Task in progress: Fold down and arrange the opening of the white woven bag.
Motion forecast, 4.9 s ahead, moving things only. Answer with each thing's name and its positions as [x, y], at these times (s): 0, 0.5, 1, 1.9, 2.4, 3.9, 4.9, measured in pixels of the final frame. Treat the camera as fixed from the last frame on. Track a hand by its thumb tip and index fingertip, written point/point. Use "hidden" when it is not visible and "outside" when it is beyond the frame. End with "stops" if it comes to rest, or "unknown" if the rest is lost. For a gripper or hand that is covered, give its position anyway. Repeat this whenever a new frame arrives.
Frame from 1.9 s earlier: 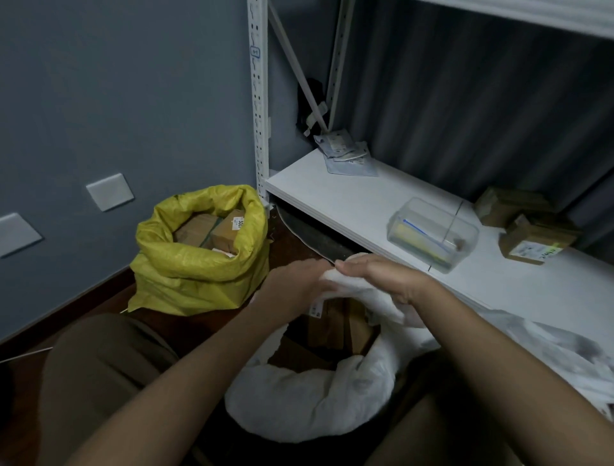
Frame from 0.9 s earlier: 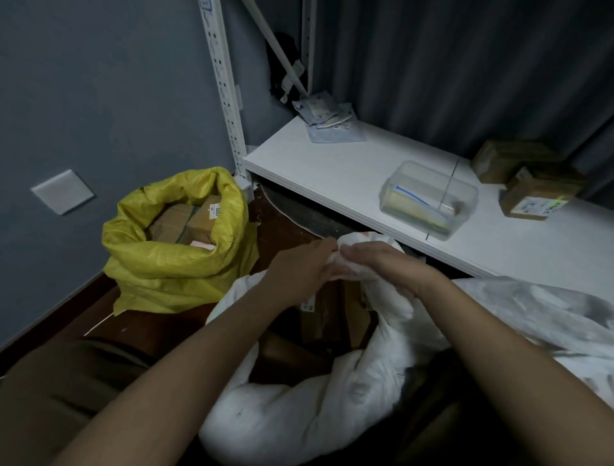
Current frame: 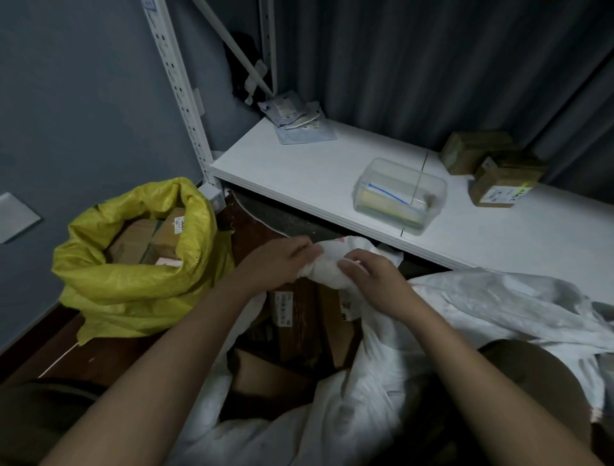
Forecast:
open white woven bag of parcels: [297, 356] [309, 354] [321, 344] [323, 331] [324, 336] [310, 332] [303, 328]
left hand: [325, 252]/[317, 257] [342, 263]/[345, 258] [356, 240]/[354, 250] [352, 231]/[341, 204] [366, 217]/[354, 204] [337, 291]/[346, 246] [351, 278]/[364, 256]
right hand: [339, 261]/[338, 269] [354, 257]/[345, 258] [369, 261]/[368, 266] [378, 256]/[364, 260] [384, 249]/[365, 246] [358, 275]/[362, 283] [337, 291]/[343, 271]

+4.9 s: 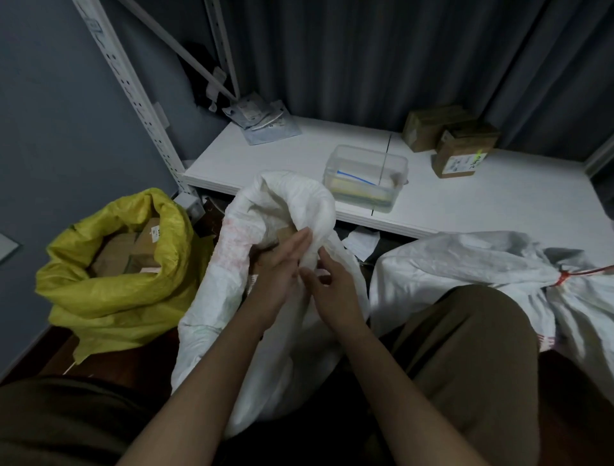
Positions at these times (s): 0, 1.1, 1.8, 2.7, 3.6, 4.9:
open white woven bag of parcels: [271, 303] [269, 300] [276, 286] [278, 285] [273, 286] [269, 283]
left hand: [306, 250]/[316, 229] [283, 279]/[271, 265] [277, 278]/[264, 263] [232, 273]/[242, 252] [278, 271]/[270, 265] [226, 281]/[228, 265]
right hand: [298, 265]/[305, 248] [299, 249]/[307, 246] [281, 249]/[282, 249] [289, 235]/[297, 241] [297, 268]/[285, 261] [268, 270]/[267, 258]

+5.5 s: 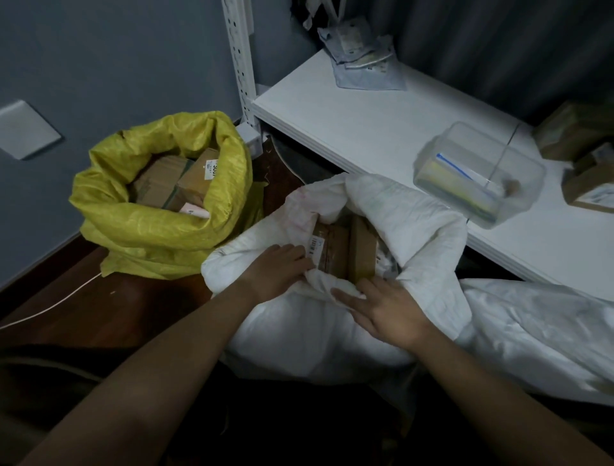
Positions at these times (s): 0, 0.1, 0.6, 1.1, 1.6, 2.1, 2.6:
open white woven bag of parcels: [338, 279] [338, 278] [336, 279] [335, 277] [336, 288] [334, 296] [334, 298]
left hand: [300, 275]/[304, 272] [294, 279]/[301, 274] [318, 294]/[316, 275] [289, 290]/[261, 268] [276, 285]/[258, 271] [284, 288]/[256, 290] [260, 312]/[229, 291]
right hand: [352, 304]/[335, 288] [346, 297]/[338, 287] [334, 322]/[329, 311] [318, 296]/[318, 292] [318, 339]/[309, 307] [286, 347]/[283, 335] [272, 322]/[275, 308]

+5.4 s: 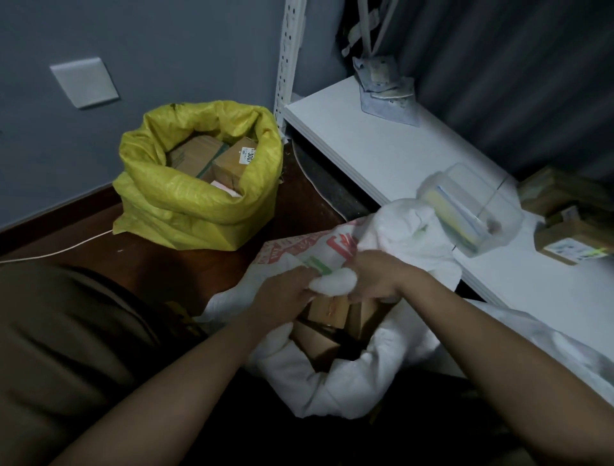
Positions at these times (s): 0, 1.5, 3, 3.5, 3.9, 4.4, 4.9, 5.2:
open white woven bag of parcels: [341, 307] [350, 320] [365, 317] [358, 310] [346, 282] [327, 281] stops
left hand: [323, 296]/[314, 285] [350, 225]/[346, 232] [422, 254]/[413, 240] [412, 242]/[407, 232] [397, 188]/[381, 190] [416, 238]/[392, 210] [409, 237]/[395, 206] [401, 252]/[396, 220]
right hand: [351, 297]/[345, 282] [388, 260]/[385, 248] [431, 234]/[419, 248] [434, 236]/[417, 243] [414, 219]/[412, 225] [408, 227]/[415, 233] [411, 263]/[400, 265] [403, 260]/[405, 258]

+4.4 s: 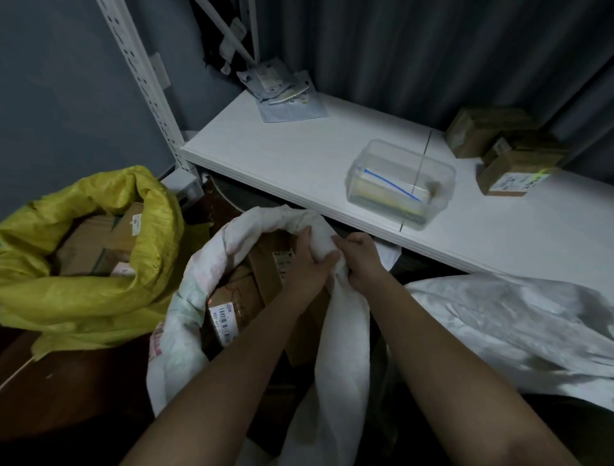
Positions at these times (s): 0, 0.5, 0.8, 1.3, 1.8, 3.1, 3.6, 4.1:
open white woven bag of parcels: [261, 336] [259, 336] [258, 335] [256, 337] [260, 335] [257, 319] [256, 312] [252, 317]
left hand: [338, 251]/[306, 227] [330, 252]/[306, 223] [328, 273]/[312, 238] [329, 277]/[327, 259] [350, 285]/[341, 264] [315, 341]/[322, 328] [314, 362]/[296, 332] [289, 396]/[284, 368]
right hand: [331, 238]/[341, 241] [345, 278]/[335, 284] [337, 278]/[338, 274] [346, 289]/[342, 279] [341, 316]/[349, 300] [330, 346]/[328, 349] [312, 353]/[320, 338] [296, 357]/[305, 345]

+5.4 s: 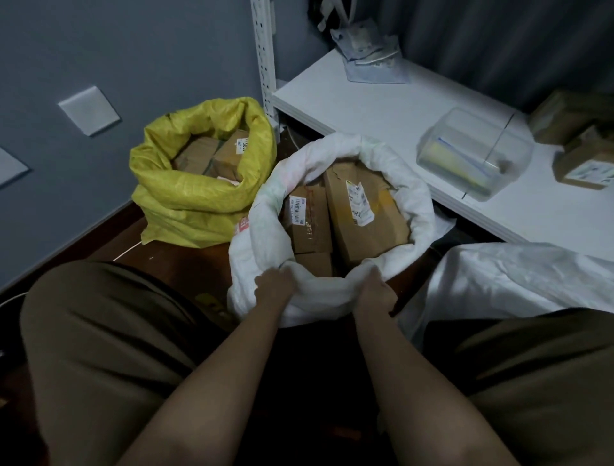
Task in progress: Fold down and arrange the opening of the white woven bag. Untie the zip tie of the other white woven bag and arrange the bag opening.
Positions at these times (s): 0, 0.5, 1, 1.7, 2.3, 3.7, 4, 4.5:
open white woven bag of parcels: [329, 229] [327, 224] [325, 224] [326, 225] [331, 230] [339, 205] [340, 205] [339, 225]
left hand: [281, 264]/[276, 278] [293, 268]/[257, 250] [281, 258]/[253, 251] [283, 251]/[263, 240] [267, 252]/[251, 235] [287, 169]/[282, 148] [319, 170]/[311, 157] [444, 244]/[443, 240]
right hand: [372, 268]/[366, 283] [355, 274]/[362, 271] [360, 282]/[358, 272] [367, 260]/[378, 270] [383, 271]/[405, 254] [406, 184]/[416, 180] [423, 209]/[437, 196] [496, 261]/[494, 255]

